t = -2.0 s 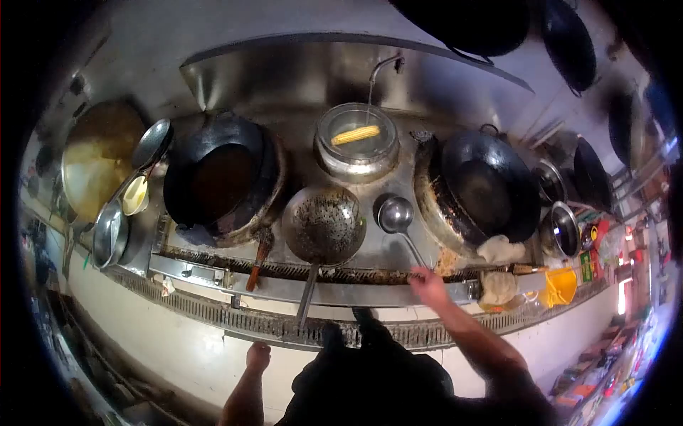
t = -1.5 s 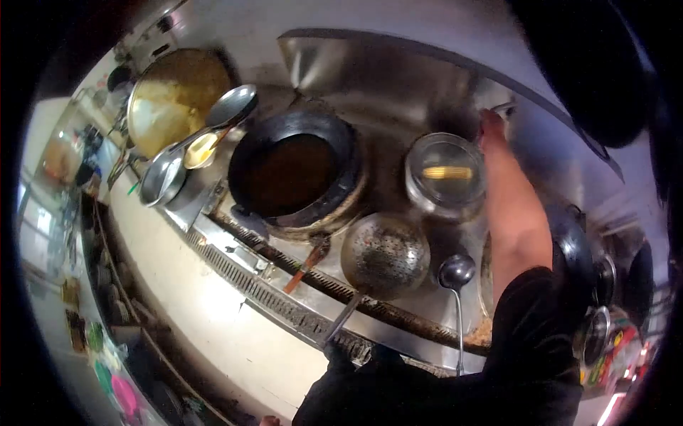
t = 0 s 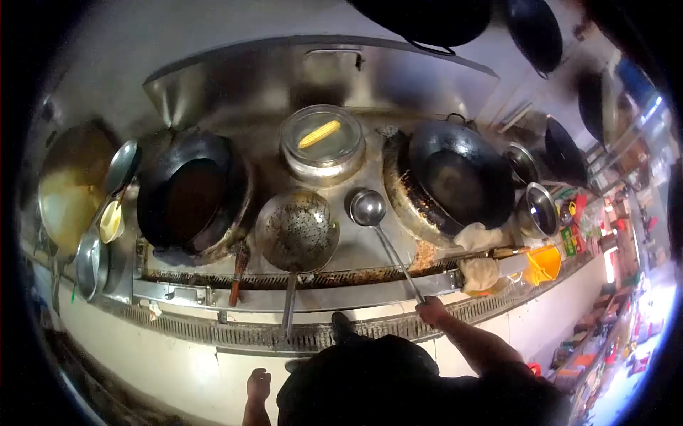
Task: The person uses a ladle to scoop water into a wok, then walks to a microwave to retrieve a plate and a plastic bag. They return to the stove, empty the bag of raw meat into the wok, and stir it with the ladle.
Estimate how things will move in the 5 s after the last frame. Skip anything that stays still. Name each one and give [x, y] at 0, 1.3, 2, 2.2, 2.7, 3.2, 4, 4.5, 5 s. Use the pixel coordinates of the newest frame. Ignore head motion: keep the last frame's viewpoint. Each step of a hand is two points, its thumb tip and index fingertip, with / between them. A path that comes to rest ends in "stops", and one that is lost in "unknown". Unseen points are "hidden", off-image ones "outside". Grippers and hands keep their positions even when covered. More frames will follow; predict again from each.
long steel ladle: [384, 240] [399, 168] [488, 179] [461, 148] [351, 158] [401, 144] [451, 140] [345, 157] [407, 149]
left hand: [267, 377]/[266, 375] [259, 386]/[257, 384] [254, 371]/[254, 370] [257, 379]/[255, 378] [274, 405]/[273, 406] [262, 398]/[258, 396] [253, 379]/[253, 378] [272, 407]/[271, 406] [252, 390]/[253, 390]
right hand: [416, 310]/[419, 309] [446, 189]/[433, 196] [492, 246]/[496, 238] [475, 232]/[484, 214] [364, 185]/[367, 189] [448, 173]/[430, 178] [471, 226]/[482, 204] [357, 178]/[360, 182] [452, 171]/[432, 176]

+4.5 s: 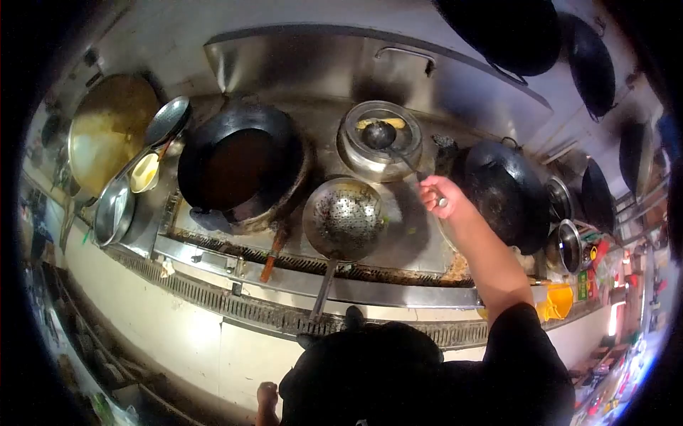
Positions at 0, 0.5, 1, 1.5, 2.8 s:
long steel ladle: [402, 158] [472, 165] [536, 226] [454, 160] [545, 226]
left hand: [275, 389]/[274, 387] [259, 368]/[259, 368] [263, 339]/[262, 337] [264, 346]/[262, 344] [271, 337]/[269, 334]
right hand: [422, 181]/[425, 186] [513, 194]/[497, 194] [533, 269]/[529, 271] [466, 227]/[472, 218] [528, 300]/[538, 288]

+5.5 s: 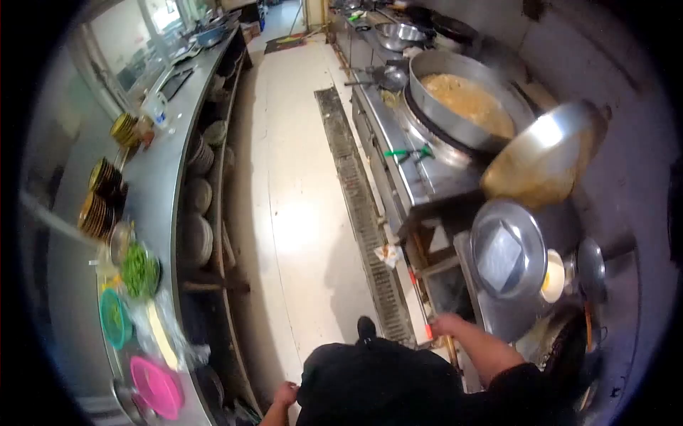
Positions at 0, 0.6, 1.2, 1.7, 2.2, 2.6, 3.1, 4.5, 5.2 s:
left hand: [299, 386]/[294, 385] [225, 182]/[224, 185] [241, 92]/[240, 93] [256, 37]/[256, 38] [247, 44]/[249, 46] [261, 22]/[261, 24] [247, 26]/[247, 27] [268, 3]/[267, 4] outside/[271, 0]
right hand: [431, 329]/[435, 329] [327, 158]/[331, 169] [295, 50]/[295, 58] [298, 29]/[296, 36] [290, 13]/[289, 16] [284, 6]/[283, 7] [278, 1]/[278, 4] outside outside

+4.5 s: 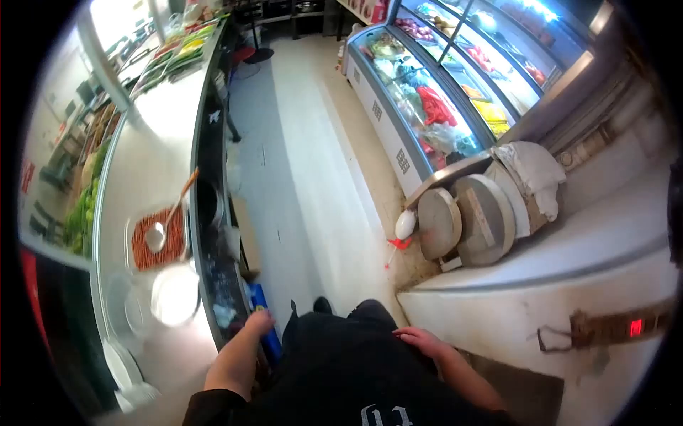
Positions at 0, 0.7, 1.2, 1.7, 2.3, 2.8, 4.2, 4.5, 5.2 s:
left hand: [270, 323]/[267, 322] [254, 187]/[251, 191] [283, 59]/[281, 62] [280, 67]/[279, 70] [282, 31]/[280, 33] [278, 26]/[277, 28] [297, 0]/[295, 2] [300, 0]/[299, 2] outside
right hand: [403, 334]/[395, 331] [363, 99]/[363, 109] [352, 45]/[350, 53] [347, 16]/[344, 22] [327, 5]/[326, 10] [327, 1]/[326, 5] outside outside outside

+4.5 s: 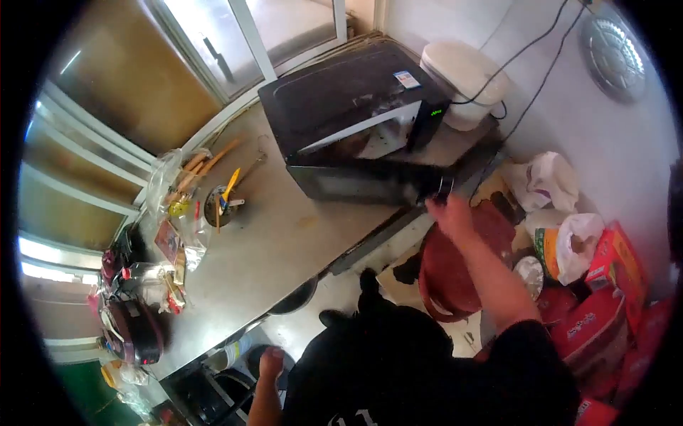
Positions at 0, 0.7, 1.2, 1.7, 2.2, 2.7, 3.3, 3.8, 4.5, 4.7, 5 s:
black microwave door: [368, 184] [339, 222] [326, 219] [325, 218] [324, 217] [323, 216] [319, 217] stops
clear plastic bag of raw meat: hidden [342, 143] [326, 151] [359, 139] [357, 141] [359, 140] [340, 147] stops
round glass plate: hidden [361, 144] [361, 144] [361, 144] [361, 144] [361, 144] [361, 144] [361, 144] [339, 156] stops
left hand: [281, 351]/[279, 349] [391, 299]/[398, 264] [382, 306]/[388, 273] [381, 306]/[386, 274] unknown
right hand: [428, 203]/[439, 200] [391, 198]/[398, 178] [342, 143]/[342, 133] [325, 152]/[326, 145] [318, 152]/[315, 139] [323, 151]/[322, 145] [350, 162]/[353, 155] [348, 150]/[343, 152] [360, 142]/[358, 147] [361, 141]/[356, 145] [354, 153]/[354, 156]

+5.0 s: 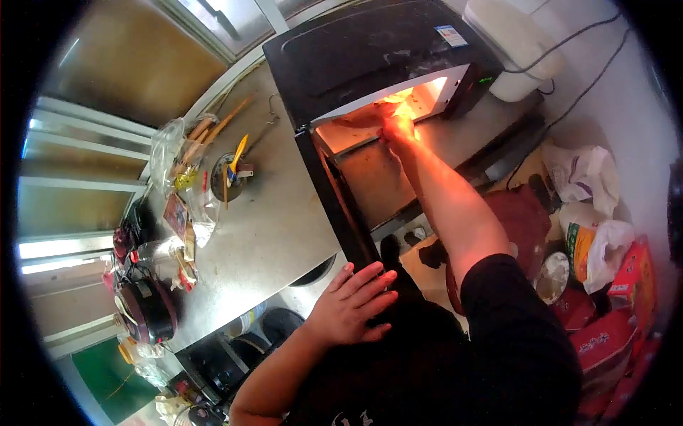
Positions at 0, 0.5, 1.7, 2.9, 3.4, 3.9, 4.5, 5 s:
black microwave door: [335, 207] [332, 209] [349, 224] stops
clear plastic bag of raw meat: [368, 112] [371, 110] [397, 112] [412, 125] [471, 173] [195, 208] [271, 259] [276, 256]
round glass plate: [364, 119] [369, 118] [440, 121] [409, 121] [409, 121] [409, 121] [387, 114] [390, 128]
left hand: [385, 325]/[395, 292] [378, 324]/[384, 301] [391, 149]/[399, 127] [417, 171]/[425, 163] [500, 285]/[507, 273] [79, 225]/[73, 215] [242, 277]/[244, 274] [267, 282]/[267, 283]
right hand: [382, 117]/[382, 120] [393, 94]/[395, 92] [393, 156]/[391, 139] [450, 175]/[432, 168] [518, 255]/[500, 235] [443, 159]/[428, 163] [399, 134]/[391, 137] [396, 149]/[393, 145]

